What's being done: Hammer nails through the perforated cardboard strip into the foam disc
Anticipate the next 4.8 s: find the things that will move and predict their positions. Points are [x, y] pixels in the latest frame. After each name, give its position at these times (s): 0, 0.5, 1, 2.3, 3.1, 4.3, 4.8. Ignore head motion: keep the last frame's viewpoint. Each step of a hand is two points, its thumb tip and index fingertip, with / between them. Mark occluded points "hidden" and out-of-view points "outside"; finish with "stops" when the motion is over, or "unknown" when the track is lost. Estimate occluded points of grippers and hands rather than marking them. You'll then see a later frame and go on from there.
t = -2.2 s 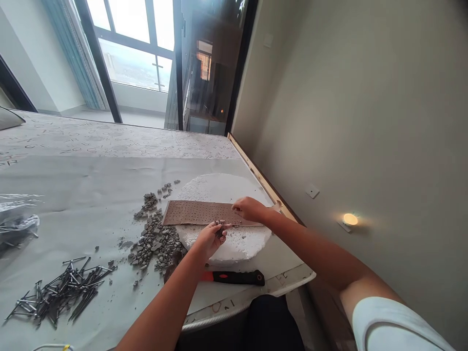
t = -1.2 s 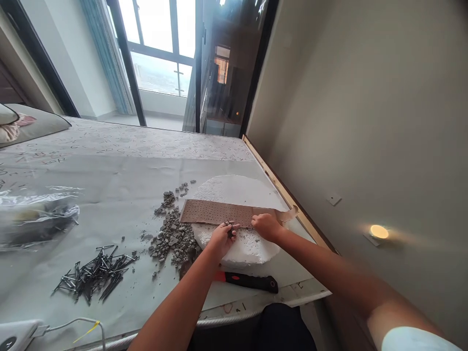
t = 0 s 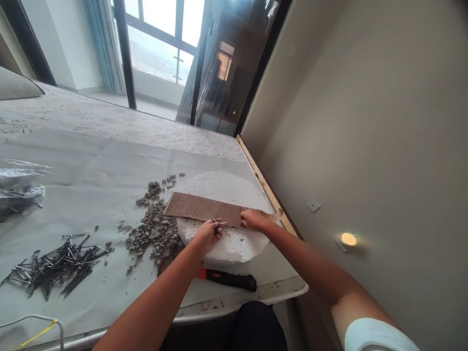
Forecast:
small bunch of dark nails: [216, 227] [217, 227] [216, 227] [215, 228] [216, 226] [201, 211] hidden
left hand: [219, 224]/[218, 221] [220, 224]/[219, 221] [220, 224]/[218, 221] [220, 225]/[217, 223] [219, 221]/[218, 219] [212, 212]/[209, 214] [240, 239]/[249, 233]
right hand: [244, 223]/[243, 226] [244, 224]/[244, 227] [243, 224]/[243, 227] [241, 228]/[242, 228] [241, 237]/[245, 239] [261, 236]/[257, 233] [251, 221]/[249, 224]

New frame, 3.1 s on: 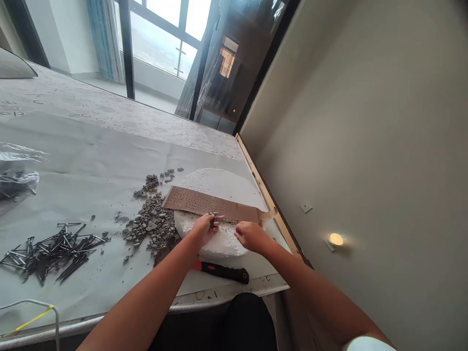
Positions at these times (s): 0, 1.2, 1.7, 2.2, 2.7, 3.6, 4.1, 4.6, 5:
small bunch of dark nails: [213, 220] [200, 205] hidden hidden hidden hidden [219, 265] [201, 251] [199, 241]
left hand: [216, 216]/[215, 214] [211, 206]/[208, 208] [235, 234]/[244, 228] [239, 234]/[243, 234] [237, 236]/[240, 238] unknown
right hand: [237, 232]/[240, 234] [256, 231]/[252, 229] [246, 218]/[245, 220] [244, 221]/[242, 223] [245, 220]/[242, 222] [252, 234]/[247, 238] [237, 259]/[233, 254] [210, 307]/[201, 306] [186, 317]/[177, 320]

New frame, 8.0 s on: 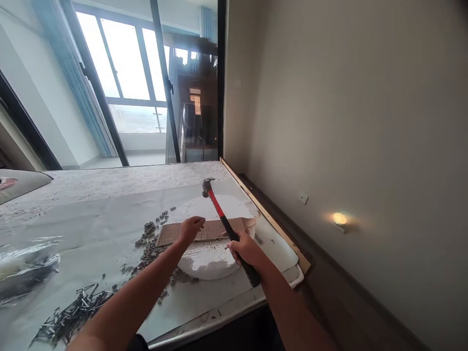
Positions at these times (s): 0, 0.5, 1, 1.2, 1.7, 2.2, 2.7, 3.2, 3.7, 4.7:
red and black claw hammer: [227, 226] [242, 226] [242, 227] [243, 228] [239, 230] [241, 226] [239, 234] [242, 229] [238, 234] [238, 234]
single steel nail: [203, 222] [223, 221] [223, 222] [224, 223] [223, 224] [224, 223] [224, 224] [224, 224] [224, 224] hidden
left hand: [206, 219]/[206, 224] [224, 216]/[223, 219] [224, 217]/[224, 220] [225, 218]/[224, 222] [224, 219]/[224, 223] [224, 220]/[225, 222] [224, 219]/[224, 224] [224, 220]/[225, 224] [224, 220]/[224, 225] [216, 216]/[217, 217]
right hand: [228, 246]/[223, 239] [247, 244]/[240, 238] [247, 245]/[240, 239] [248, 246]/[241, 241] [243, 247]/[238, 242] [243, 247]/[238, 240] [243, 251]/[239, 245] [243, 249]/[238, 240] [243, 253]/[238, 244] [242, 254]/[236, 246]

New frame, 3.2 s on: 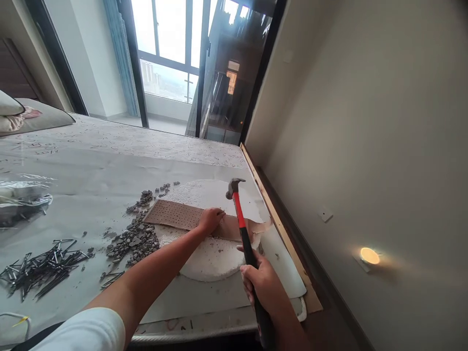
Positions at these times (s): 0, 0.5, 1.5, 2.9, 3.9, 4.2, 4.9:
red and black claw hammer: [245, 236] [238, 241] [238, 239] [234, 251] [253, 239] stops
left hand: [225, 213]/[224, 217] [225, 213]/[224, 217] [216, 206]/[218, 206] [115, 276]/[116, 280] [230, 209]/[225, 213] stops
right hand: [239, 267]/[236, 249] [238, 272]/[234, 253] [236, 272]/[230, 253] [226, 251]/[227, 259] [243, 248]/[248, 248] [246, 251]/[251, 252] [245, 254]/[250, 255]

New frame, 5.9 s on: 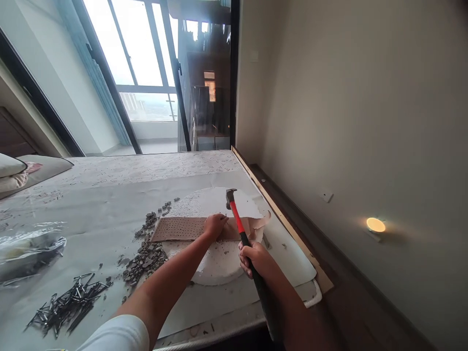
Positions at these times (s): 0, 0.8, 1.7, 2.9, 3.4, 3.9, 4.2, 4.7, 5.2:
red and black claw hammer: [244, 240] [240, 239] [240, 239] [237, 245] [235, 255] [237, 257] [238, 257] [238, 255] [252, 239]
left hand: [228, 217]/[227, 221] [228, 218]/[227, 223] [228, 218]/[226, 223] [208, 211]/[209, 209] [142, 266]/[144, 267] [131, 313]/[132, 313] [138, 312]/[137, 316] unknown
right hand: [241, 253]/[241, 249] [233, 253]/[236, 251] [232, 253]/[236, 253] [232, 259]/[236, 258] [230, 265]/[235, 267] [233, 267]/[237, 268] [232, 266]/[238, 266] [232, 266]/[238, 265] [244, 250]/[249, 250]

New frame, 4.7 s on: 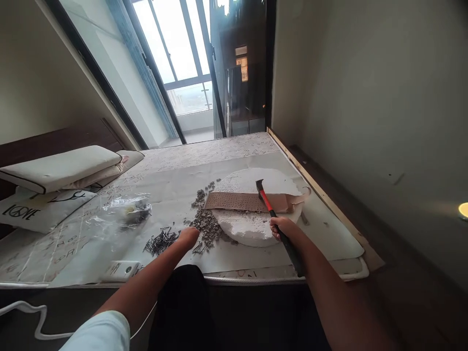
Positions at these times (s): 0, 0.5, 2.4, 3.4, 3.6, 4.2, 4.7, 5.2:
red and black claw hammer: [274, 216] [288, 203] [287, 202] [281, 203] [278, 207] [280, 206] [277, 207] [277, 210]
single steel nail: hidden [239, 199] hidden [266, 192] [265, 195] [265, 193] [262, 189] hidden
right hand: [269, 224]/[274, 224] [280, 211]/[284, 212] [283, 211]/[285, 211] [276, 214]/[278, 213] [274, 216]/[276, 215] stops

